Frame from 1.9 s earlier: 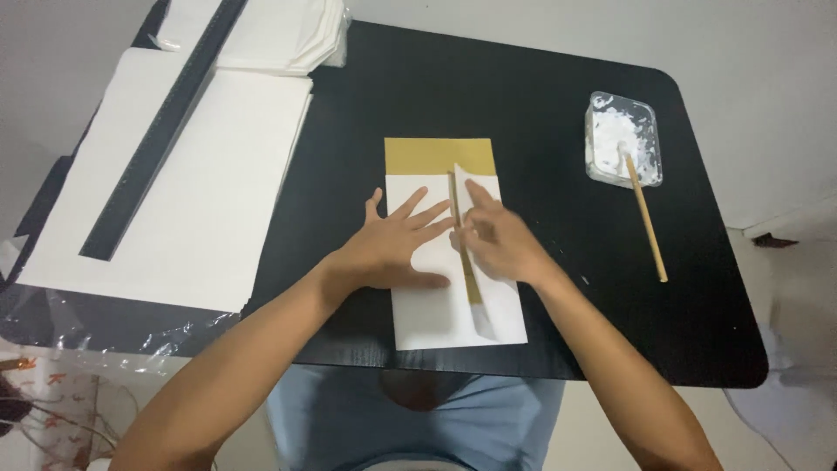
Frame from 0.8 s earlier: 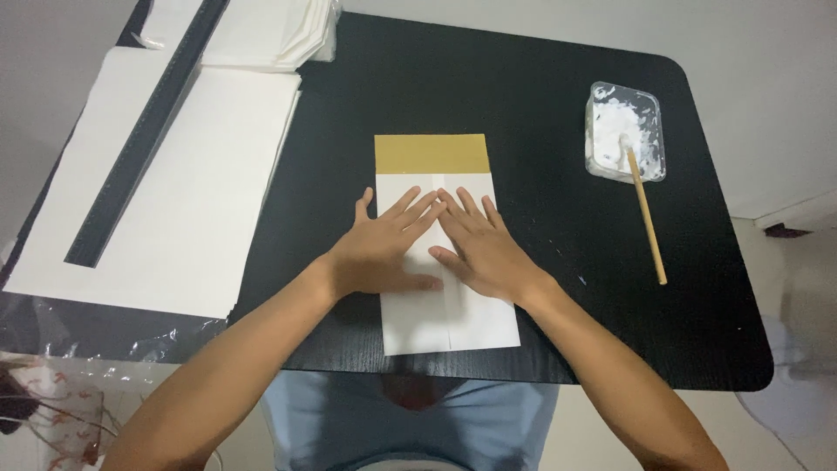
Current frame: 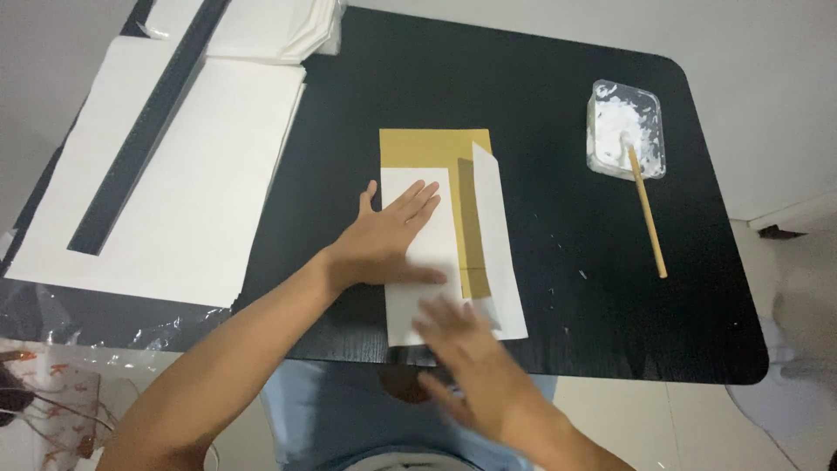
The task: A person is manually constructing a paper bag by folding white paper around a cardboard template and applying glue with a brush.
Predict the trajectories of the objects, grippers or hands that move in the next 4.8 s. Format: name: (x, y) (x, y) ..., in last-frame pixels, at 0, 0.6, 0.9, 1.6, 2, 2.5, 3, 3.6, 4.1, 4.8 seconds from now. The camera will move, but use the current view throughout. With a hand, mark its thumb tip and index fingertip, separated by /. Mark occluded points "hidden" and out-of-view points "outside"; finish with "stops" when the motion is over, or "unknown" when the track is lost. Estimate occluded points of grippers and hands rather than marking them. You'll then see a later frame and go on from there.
white paper sheet: (447, 255) (474, 260) (477, 257) (480, 240) stops
yellow-brown cardboard template: (447, 157) (447, 157) (462, 192) (461, 178) (461, 185) (456, 180) (466, 171) (477, 143) (463, 154) (466, 161)
left hand: (447, 282)/(438, 194) (452, 282)/(444, 202) (448, 258)/(443, 203) (397, 386)/(412, 334) (387, 219)/(405, 191) (392, 374)/(390, 352) (423, 218)/(429, 202) (435, 219)/(444, 206) stops
right hand: (423, 378)/(412, 323) (447, 272)/(456, 224) (442, 258)/(445, 218) (445, 243)/(449, 205) (446, 246)/(449, 206) (444, 247)/(446, 207) (447, 249)/(445, 205) (449, 245)/(447, 202) (545, 206)/(575, 174) (558, 207)/(564, 215)

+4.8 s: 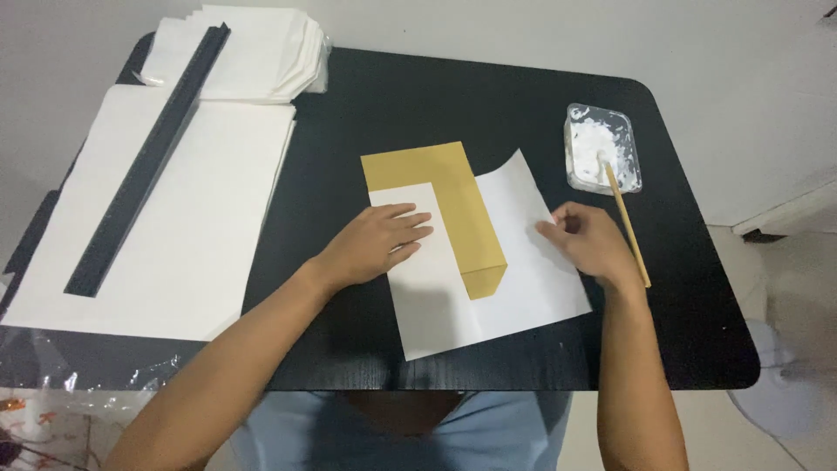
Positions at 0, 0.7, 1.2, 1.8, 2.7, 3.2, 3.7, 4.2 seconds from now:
white paper sheet: (473, 262) (443, 266) (436, 270) (437, 271) (431, 273) stops
yellow-brown cardboard template: (449, 190) (420, 169) (408, 171) (411, 174) (400, 175) stops
left hand: (423, 244)/(429, 232) (424, 247)/(431, 225) (417, 250)/(431, 235) (413, 251)/(425, 240) (409, 258)/(423, 241) stops
right hand: (542, 226)/(549, 232) (433, 256)/(446, 254) (454, 241)/(442, 230) (481, 264)/(507, 198) (465, 379)/(469, 283) (430, 235)/(402, 208) (426, 241)/(441, 183) (480, 255)/(499, 189)

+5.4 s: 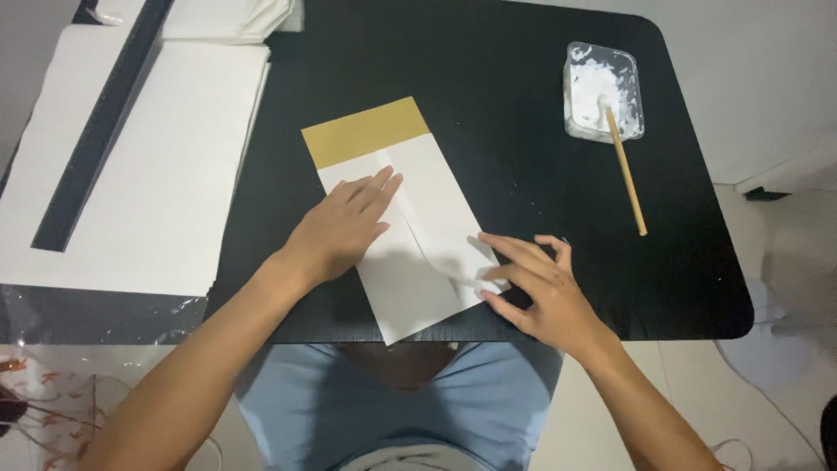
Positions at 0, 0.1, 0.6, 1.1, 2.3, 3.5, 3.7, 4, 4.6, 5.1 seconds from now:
white paper sheet: (413, 235) (416, 236) (438, 233) (431, 236) (430, 237) (427, 227) stops
yellow-brown cardboard template: (366, 132) (366, 133) (393, 162) (386, 164) (367, 147) (353, 151) stops
wooden glue brush: (624, 167) (624, 167) (624, 167) (628, 170) (718, 74) (734, 84) (734, 79) (641, 87) (555, 102) (552, 107)
left hand: (390, 218)/(397, 179) (392, 218)/(397, 173) (382, 230)/(388, 203) (382, 229)/(381, 203) (457, 182)/(460, 173) (459, 181)/(457, 167) (457, 178)/(457, 162) (454, 172)/(453, 151) (456, 163)/(446, 145) (455, 162)/(445, 144)
right hand: (484, 295)/(483, 281) (488, 293)/(490, 289) (550, 261)/(562, 257) (612, 212)/(656, 165) (693, 77)/(686, 79) (704, 77)/(699, 82) (729, 68)/(717, 74) (628, 78)/(622, 79) (536, 98)/(528, 98) (531, 103)/(524, 102)

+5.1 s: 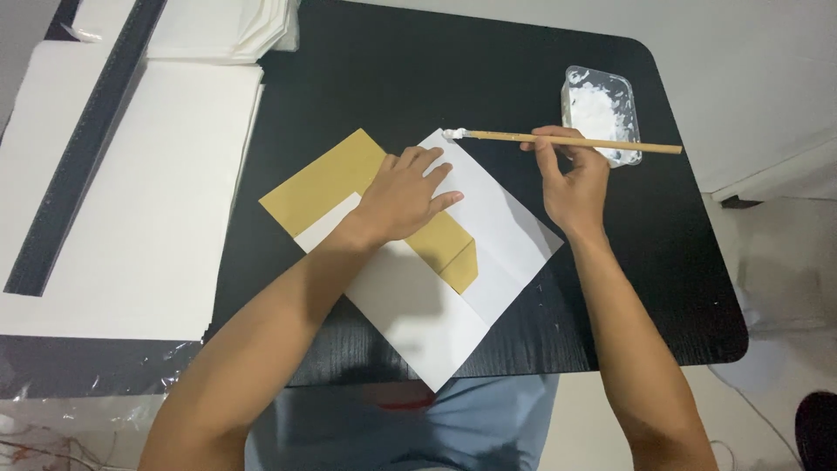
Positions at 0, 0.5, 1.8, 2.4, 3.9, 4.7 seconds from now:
wooden glue brush: (564, 141) (564, 145) (580, 139) (568, 123) (554, 138) (567, 135)
right hand: (539, 135)/(532, 134) (536, 140)/(529, 137) (552, 135)/(549, 134) (537, 122)/(532, 117) (520, 130)/(515, 129) (527, 129)/(522, 126)

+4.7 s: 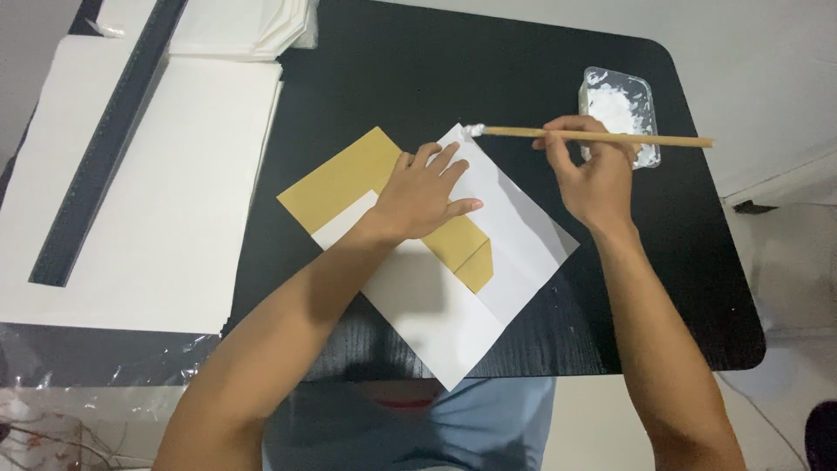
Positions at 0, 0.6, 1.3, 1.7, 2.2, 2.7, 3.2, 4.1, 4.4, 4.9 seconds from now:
wooden glue brush: (588, 136) (593, 138) (588, 142) (586, 156) (618, 188) (675, 237) (637, 196) (666, 247) (694, 236) (617, 182)
right hand: (548, 129)/(543, 126) (556, 131)/(550, 128) (551, 132)/(544, 129) (548, 149)/(543, 148) (571, 179)/(567, 178) (621, 229)/(618, 227) (600, 182)/(593, 178) (621, 233)/(616, 231) (649, 225)/(647, 214) (577, 181)/(574, 171)

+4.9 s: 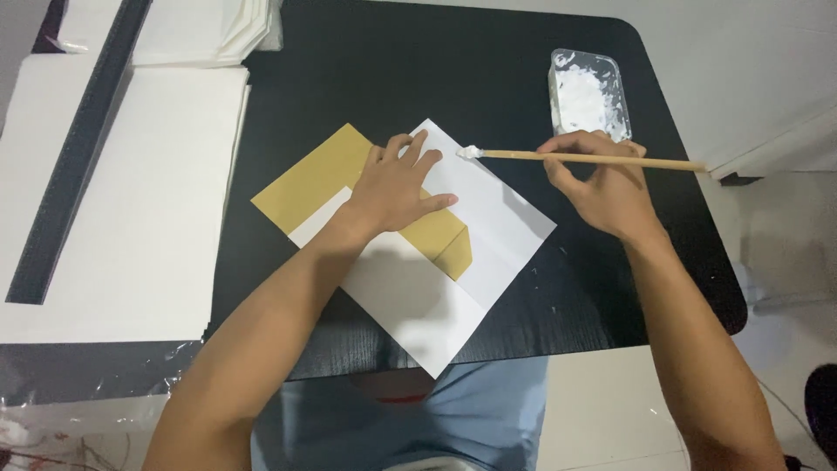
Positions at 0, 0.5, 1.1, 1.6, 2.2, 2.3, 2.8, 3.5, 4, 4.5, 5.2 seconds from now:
wooden glue brush: (583, 158) (626, 182) (578, 158) (639, 194) (640, 201) (651, 205) (681, 218) (634, 252) (637, 273) (678, 282) (649, 274)
right hand: (545, 161)/(541, 152) (574, 180)/(570, 175) (535, 149)/(530, 148) (590, 194)/(579, 194) (594, 197)/(581, 197) (602, 205)/(589, 200) (630, 207)/(618, 206) (600, 240)/(595, 230) (607, 263)/(604, 247) (652, 271)/(641, 262) (628, 270)/(624, 256)

